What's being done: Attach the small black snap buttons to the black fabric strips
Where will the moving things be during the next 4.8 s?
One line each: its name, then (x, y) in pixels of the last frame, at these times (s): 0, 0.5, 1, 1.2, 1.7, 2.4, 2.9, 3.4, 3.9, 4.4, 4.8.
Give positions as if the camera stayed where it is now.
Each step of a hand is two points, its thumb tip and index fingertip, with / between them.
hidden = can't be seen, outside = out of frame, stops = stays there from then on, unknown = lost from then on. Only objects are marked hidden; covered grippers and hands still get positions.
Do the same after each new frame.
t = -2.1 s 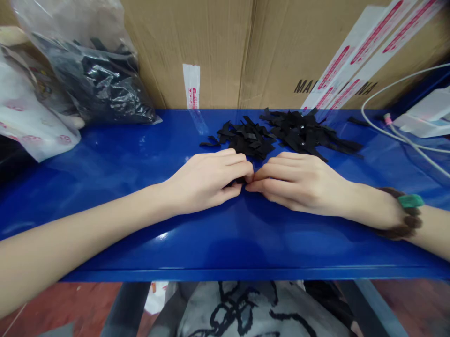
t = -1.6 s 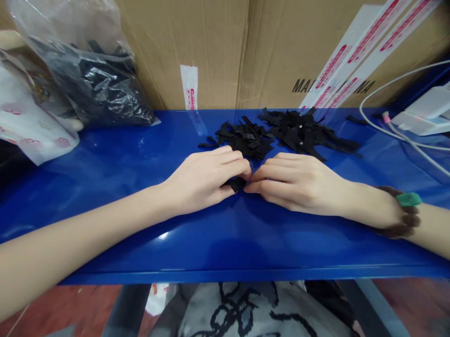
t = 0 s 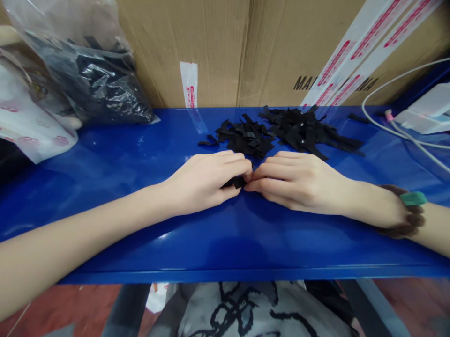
black fabric strip: (237, 182) (241, 179) (240, 178) (235, 178) (236, 167) (236, 165) (235, 173) (235, 181) (240, 183) (247, 173) (235, 169)
left hand: (239, 184)/(242, 186) (241, 182)/(241, 183) (241, 182)/(242, 182) (240, 179)/(242, 179) (243, 170)/(250, 170) (246, 167)/(255, 168) (245, 175)/(243, 175) (238, 176)/(242, 175) (239, 174)/(247, 177) (244, 168)/(253, 171) (245, 174)/(249, 176)

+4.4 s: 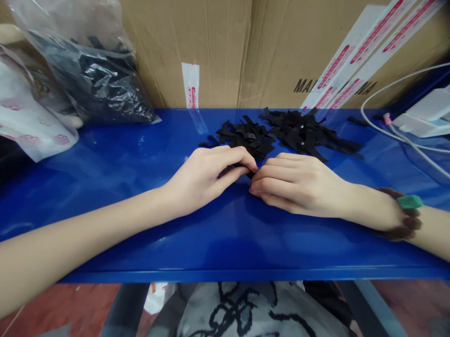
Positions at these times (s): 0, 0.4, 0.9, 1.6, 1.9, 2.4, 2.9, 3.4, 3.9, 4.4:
black fabric strip: (248, 174) (236, 170) (240, 169) (238, 167) (238, 167) (233, 169) stops
left hand: (245, 169)/(253, 172) (246, 174)/(250, 177) (244, 169)/(251, 173) (242, 169)/(251, 172) (240, 170)/(250, 173) (244, 172)/(247, 172) (242, 173)/(245, 176) stops

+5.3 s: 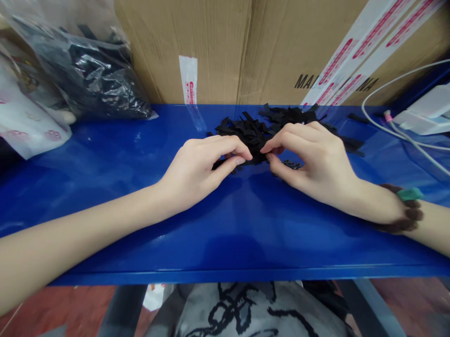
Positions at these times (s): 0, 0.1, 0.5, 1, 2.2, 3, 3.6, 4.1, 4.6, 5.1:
black fabric strip: (250, 160) (250, 160) (251, 163) (251, 166) (252, 166) (252, 166) (240, 184) (237, 186) stops
left hand: (242, 160)/(249, 162) (242, 161)/(249, 161) (243, 162)/(250, 162) (245, 166)/(250, 164) (245, 163)/(254, 165) (248, 166)/(256, 167) (238, 164)/(239, 160) (239, 166)/(230, 165) (238, 167)/(234, 166) (234, 164)/(234, 168)
right hand: (274, 157)/(267, 155) (271, 158)/(265, 156) (269, 160)/(262, 160) (265, 177)/(258, 175) (267, 168)/(269, 171) (265, 167)/(265, 161) (264, 175)/(262, 177) (260, 181)/(259, 179) stops

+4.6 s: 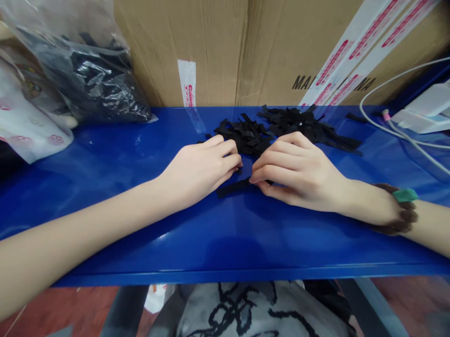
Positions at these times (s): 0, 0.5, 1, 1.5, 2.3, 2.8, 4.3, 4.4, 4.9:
left hand: (237, 169)/(233, 167) (233, 165)/(233, 169) (233, 163)/(240, 161) (239, 162)/(242, 163) (240, 166)/(241, 161) (241, 171)/(240, 166) (239, 170)/(240, 164) (239, 171)/(240, 165) (238, 170)/(237, 168)

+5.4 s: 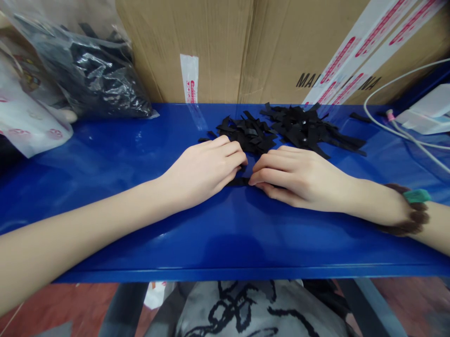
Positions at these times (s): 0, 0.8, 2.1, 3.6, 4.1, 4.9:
black fabric strip: (238, 183) (238, 182) (238, 181) (242, 171) (242, 172) (254, 166)
left hand: (239, 167)/(238, 167) (240, 169)/(240, 167) (240, 170)/(239, 169) (241, 166)/(239, 165) (242, 164)/(238, 165) (250, 167)/(251, 170)
right hand: (261, 186)/(254, 184) (260, 186)/(254, 185) (259, 187)/(252, 182) (258, 179)/(252, 174) (260, 177)/(254, 174) (267, 172)/(265, 170)

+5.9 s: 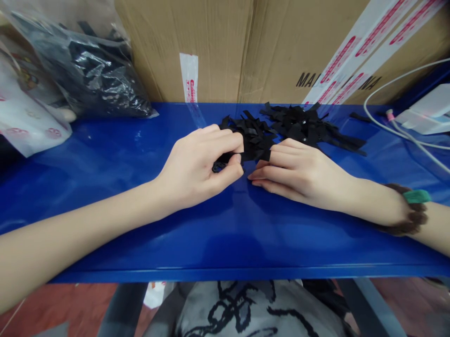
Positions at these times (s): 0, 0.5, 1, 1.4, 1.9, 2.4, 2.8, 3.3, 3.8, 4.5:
black fabric strip: (250, 154) (250, 160) (247, 163) (246, 163) (248, 166) (253, 166) (252, 168) stops
small black snap button: hidden hidden hidden hidden hidden hidden (245, 181) (251, 191) (252, 178) hidden
left hand: (236, 156)/(231, 167) (242, 153)/(242, 157) (240, 157)/(238, 162) (242, 156)/(240, 160) (239, 162)/(240, 164) (248, 162)/(237, 164) (248, 162)/(250, 165) (250, 169)/(244, 173) (250, 168)/(253, 173) (249, 170)/(248, 175)
right hand: (260, 184)/(254, 179) (259, 184)/(259, 184) (257, 195)/(249, 187) (260, 194)/(249, 188) (262, 192)/(252, 186) (271, 190)/(260, 187) (268, 189)/(253, 187) (264, 194)/(259, 191) (260, 181)/(263, 178) (262, 177)/(261, 173)

